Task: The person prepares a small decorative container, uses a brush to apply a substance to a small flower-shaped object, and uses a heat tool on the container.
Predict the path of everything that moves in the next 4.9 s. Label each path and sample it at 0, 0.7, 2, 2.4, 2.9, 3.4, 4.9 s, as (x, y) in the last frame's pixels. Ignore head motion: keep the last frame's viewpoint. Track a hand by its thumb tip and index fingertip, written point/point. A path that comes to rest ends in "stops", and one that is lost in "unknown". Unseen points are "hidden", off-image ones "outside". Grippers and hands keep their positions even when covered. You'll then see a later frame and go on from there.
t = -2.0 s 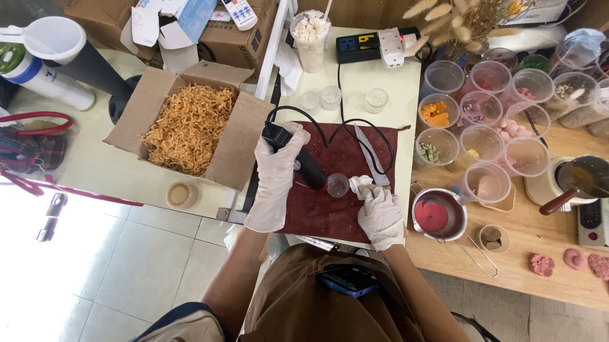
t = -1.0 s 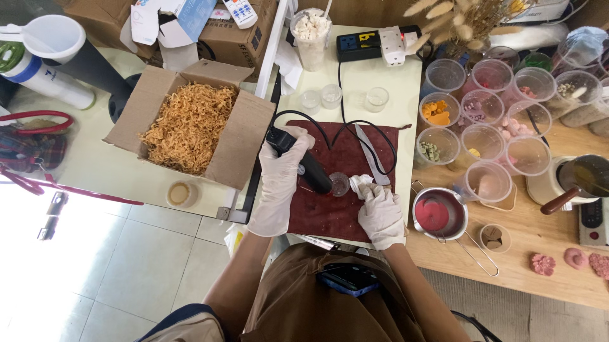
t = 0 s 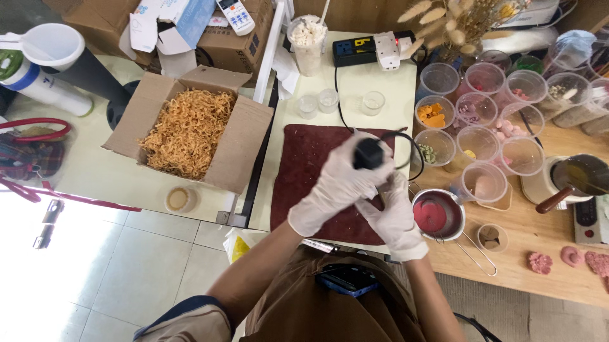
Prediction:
black heat gun: (367, 161) (418, 222) (415, 193) (385, 169) (379, 170) stops
left hand: (391, 166)/(381, 151) (325, 180)/(312, 154) unknown
right hand: (374, 199)/(380, 171) (386, 219)/(396, 200) (379, 194)/(385, 180) (354, 175)/(362, 161) (349, 179)/(357, 161) (346, 181)/(357, 164) (345, 183)/(355, 165)

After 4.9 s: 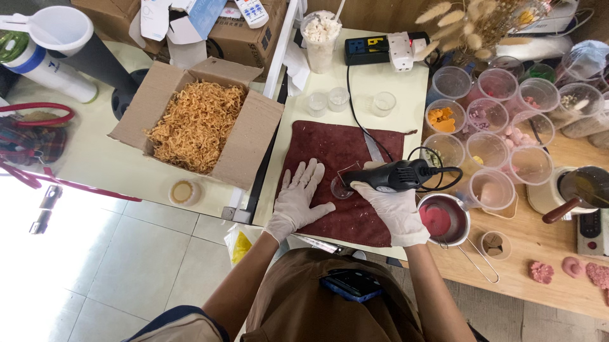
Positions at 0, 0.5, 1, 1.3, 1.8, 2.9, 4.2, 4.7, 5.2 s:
left hand: (331, 209)/(319, 164) (331, 209)/(320, 165) (333, 209)/(319, 164) (334, 209)/(320, 162) (351, 208)/(329, 174) (351, 203)/(344, 167) (342, 209)/(320, 160) stops

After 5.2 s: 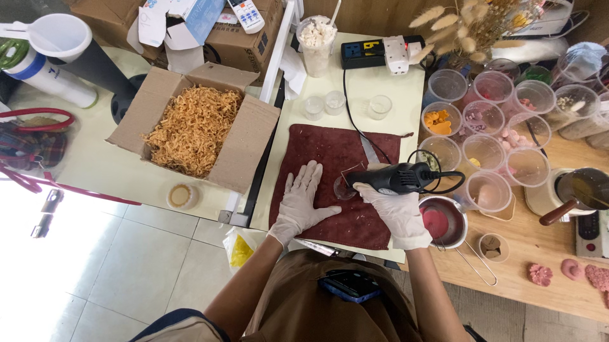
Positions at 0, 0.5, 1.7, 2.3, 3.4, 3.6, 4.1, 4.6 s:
black heat gun: (390, 179) (395, 179) (384, 178) (379, 171) (371, 170) (372, 169) (371, 169) (379, 162)
left hand: (339, 211)/(316, 163) (357, 210)/(335, 168) (335, 209)/(313, 162) stops
right hand: (358, 189)/(368, 171) (363, 187)/(373, 169) (351, 188)/(360, 169) (348, 182)/(358, 164) (342, 187)/(355, 167) (343, 185)/(356, 164) (343, 183)/(358, 164) (349, 174)/(364, 158)

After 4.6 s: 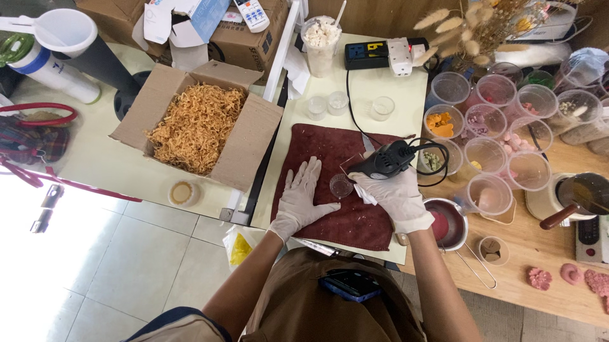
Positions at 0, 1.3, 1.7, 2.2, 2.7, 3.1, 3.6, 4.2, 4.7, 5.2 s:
black heat gun: (383, 161) (420, 189) (419, 183) (429, 186) (426, 185) (425, 183) (420, 189) (373, 167) (365, 163) (374, 195)
left hand: (339, 208)/(316, 160) (351, 197)/(335, 149) (335, 166)/(333, 164) (197, 174)/(276, 208) (192, 163)/(308, 195) (205, 143)/(331, 160) (293, 135)/(315, 129) (327, 197)/(314, 159) stops
right hand: (353, 173)/(367, 158) (391, 190)/(399, 177) (384, 185)/(392, 172) (390, 184)/(397, 170) (391, 186)/(399, 171) (390, 185)/(398, 169) (383, 191)/(393, 174) (344, 177)/(356, 161) (336, 177)/(347, 159) (350, 207)/(356, 183)

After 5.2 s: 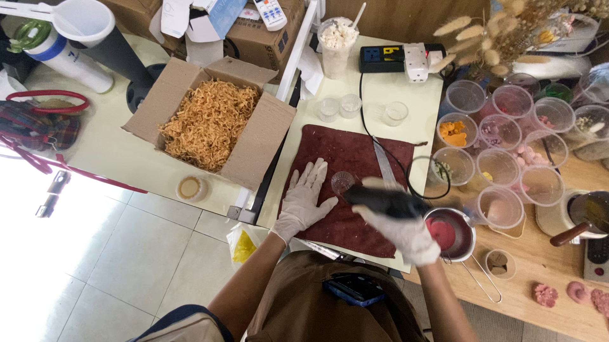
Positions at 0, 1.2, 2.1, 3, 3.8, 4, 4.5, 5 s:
black heat gun: (384, 201) (367, 143) (399, 148) (393, 149) (387, 150) (387, 149) (386, 155) (391, 170)
right hand: (359, 213)/(366, 188) (341, 158)/(356, 157) (367, 166)/(381, 161) (362, 168)/(377, 161) (357, 166)/(372, 152) (357, 167)/(372, 152) (359, 176)/(372, 168) (361, 189)/(371, 174)

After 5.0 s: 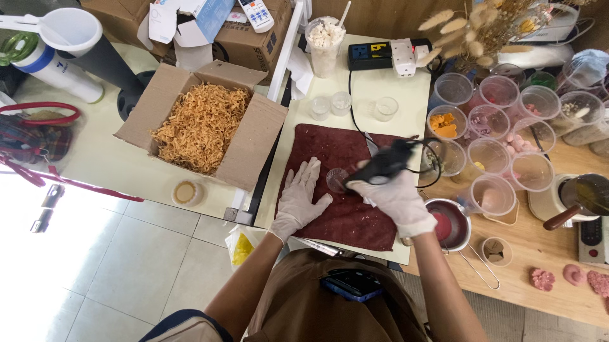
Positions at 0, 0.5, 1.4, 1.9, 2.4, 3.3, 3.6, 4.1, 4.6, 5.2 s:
black heat gun: (381, 165) (424, 185) (338, 151) (331, 125) (308, 134) (300, 147) (297, 154) stops
small clear container: (338, 181) (338, 181) (338, 181) (338, 181) (338, 181) (338, 181) (338, 181) (338, 181) (334, 180) (358, 179)
crumpled white tissue: (368, 194) (368, 194) (368, 194) (368, 194) (357, 182) (365, 180) (353, 167) (301, 174) (297, 173) (340, 158)
left hand: (330, 197)/(316, 159) (322, 192)/(317, 165) (304, 154)/(307, 137) (348, 119)/(342, 106) (329, 129)/(310, 114) (293, 131)/(320, 109) (358, 173)/(361, 163) (285, 175)/(294, 167) (285, 179)/(285, 160) (344, 172)/(352, 157)
right hand: (352, 186)/(361, 170) (392, 186)/(398, 176) (318, 176)/(329, 170) (333, 167)/(344, 151) (359, 190)/(359, 185) (369, 179)/(367, 178) (365, 171)/(368, 177) (344, 177)/(352, 160) (324, 193)/(338, 167) (348, 200)/(353, 156)

